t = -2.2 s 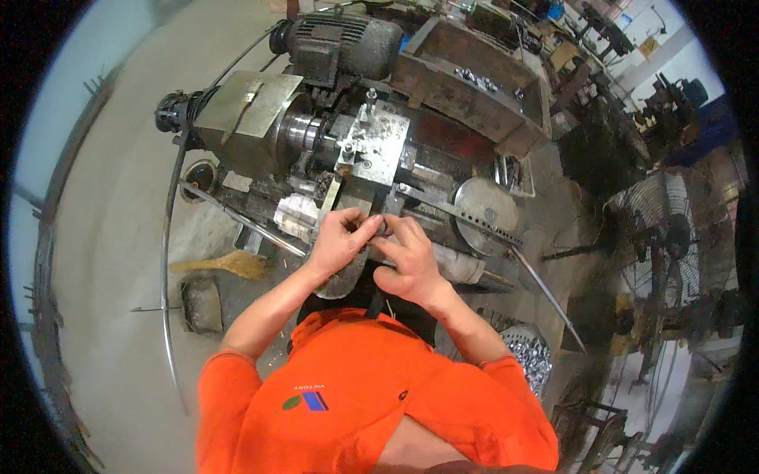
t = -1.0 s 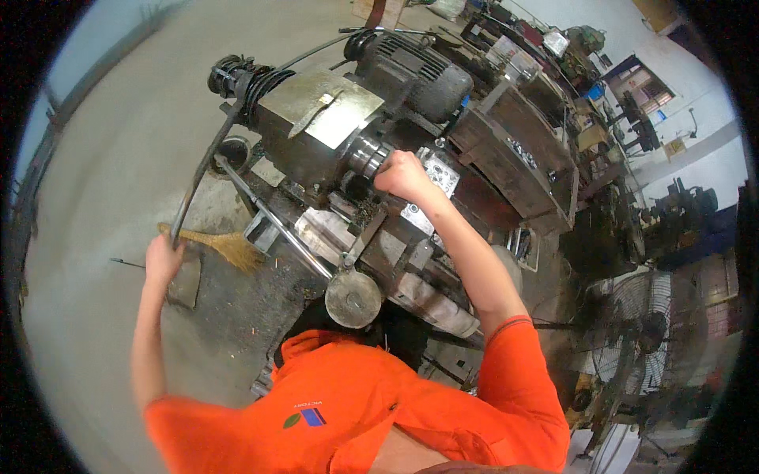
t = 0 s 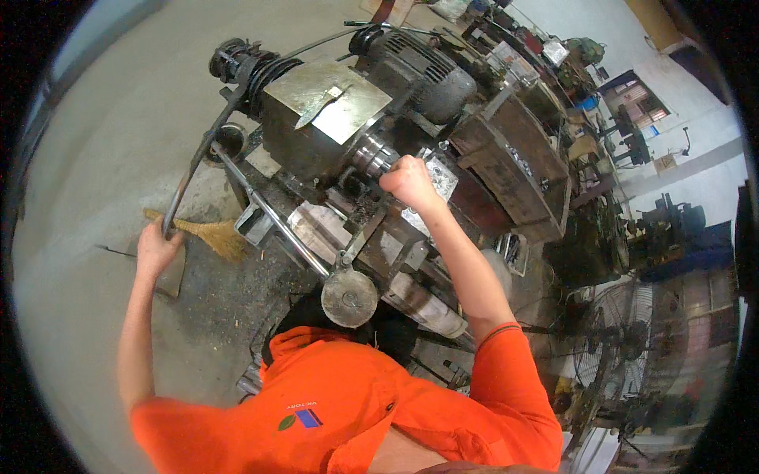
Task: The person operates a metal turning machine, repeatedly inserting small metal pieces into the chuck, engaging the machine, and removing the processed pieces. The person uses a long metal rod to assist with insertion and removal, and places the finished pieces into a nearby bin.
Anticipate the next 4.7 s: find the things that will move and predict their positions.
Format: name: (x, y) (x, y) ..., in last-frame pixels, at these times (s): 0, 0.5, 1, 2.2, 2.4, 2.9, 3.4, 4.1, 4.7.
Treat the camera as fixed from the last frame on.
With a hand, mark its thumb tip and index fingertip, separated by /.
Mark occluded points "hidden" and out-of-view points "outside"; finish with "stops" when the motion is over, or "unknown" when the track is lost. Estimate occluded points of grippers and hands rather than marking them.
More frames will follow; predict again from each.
small metal hex fitting: hidden hidden hidden hidden (413, 196) (434, 251) (428, 277) (437, 276) (426, 258)
long metal chuck lever rod: (181, 190) (182, 187) (179, 188) (181, 183) (181, 183) (176, 226) stops
left hand: (177, 235)/(167, 229) (174, 232)/(167, 227) (173, 232)/(163, 227) (171, 230)/(162, 227) (175, 228)/(166, 220) (433, 254)/(428, 236) (411, 282)/(423, 268) (418, 278)/(423, 263) (417, 262)/(415, 248)
right hand: (392, 180)/(394, 179) (385, 178)/(385, 175) (382, 177)/(385, 175) (392, 181)/(397, 178) (421, 208)/(412, 192) (440, 293)/(422, 271) (445, 302)/(419, 288) (478, 271)/(440, 284) (424, 289)/(418, 275)

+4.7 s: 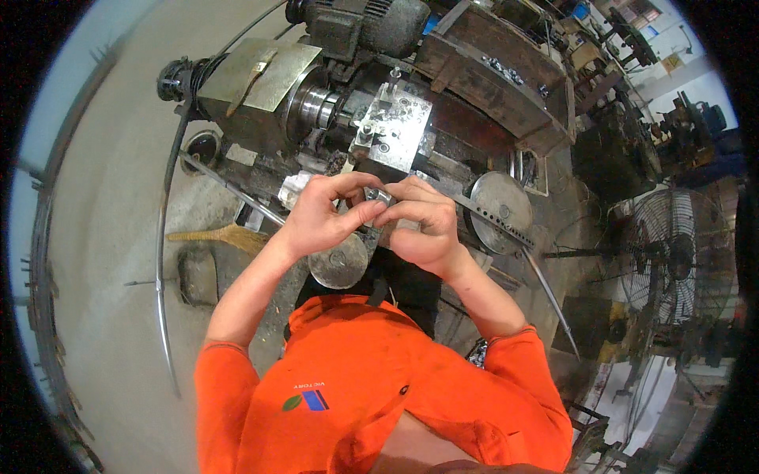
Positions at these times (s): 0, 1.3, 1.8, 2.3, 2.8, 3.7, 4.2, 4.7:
small metal hex fitting: (377, 197) (401, 214) (352, 117) hidden hidden (340, 121) stops
long metal chuck lever rod: (161, 237) (161, 237) (161, 237) (161, 220) (160, 205) (144, 191) stops
steel feed lever with large disc: (551, 299) (551, 299) (551, 299) (551, 299) (551, 299) (551, 299) (551, 294) (505, 307)
left hand: (379, 204)/(376, 189) (324, 144)/(323, 138) (154, 250)/(153, 248) (170, 266)/(169, 263) (162, 253)/(158, 254) (233, 217)/(229, 209) (228, 208)/(220, 201) (212, 162)/(212, 163)
right hand: (397, 232)/(384, 218) (417, 243)/(405, 231) (362, 133)/(359, 129) (349, 128)/(346, 123) (350, 131)/(352, 127) (446, 185)/(445, 163) (540, 294)/(553, 281) (501, 339)/(510, 335)

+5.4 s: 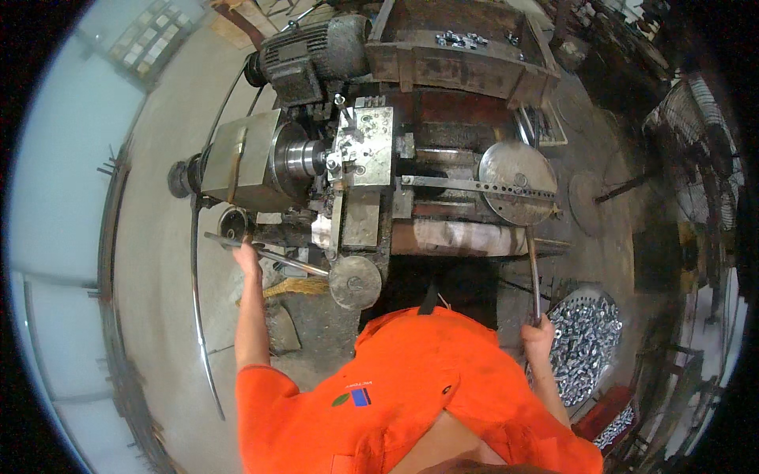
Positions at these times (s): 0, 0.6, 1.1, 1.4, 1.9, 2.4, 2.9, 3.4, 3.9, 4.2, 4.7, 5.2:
small metal hex fitting: (330, 159) (330, 159) (330, 159) (330, 159) (330, 159) (328, 156) (357, 111) (390, 67) (422, 29) hidden hidden hidden
long metal chuck lever rod: (194, 276) (194, 276) (194, 276) (194, 276) (194, 276) (196, 281) (199, 286) (211, 268) (211, 247) (209, 240) (200, 220) (199, 223)
steel feed lever with large disc: (535, 284) (604, 250) (606, 248) (606, 250) (586, 257) stops
left hand: (244, 237)/(243, 235) (247, 232)/(253, 237) (295, 265)/(286, 268) (296, 268)/(287, 268) (256, 269)/(252, 264) (208, 297)/(201, 305) (208, 299)/(204, 304) (225, 305)/(222, 308) (226, 285)/(226, 287) (223, 285)/(222, 283) (212, 281)/(215, 274) (213, 278)/(217, 273)
right hand: (528, 325)/(533, 321) (601, 256)/(611, 240) (594, 248)/(605, 236) (591, 248)/(602, 236) (472, 168)/(461, 140) (326, 169)/(327, 164) (323, 170)/(323, 164) (323, 177)/(328, 166) (415, 59)/(412, 43) (454, 87)/(448, 59) (590, 293)/(593, 293) (558, 323)/(561, 323)

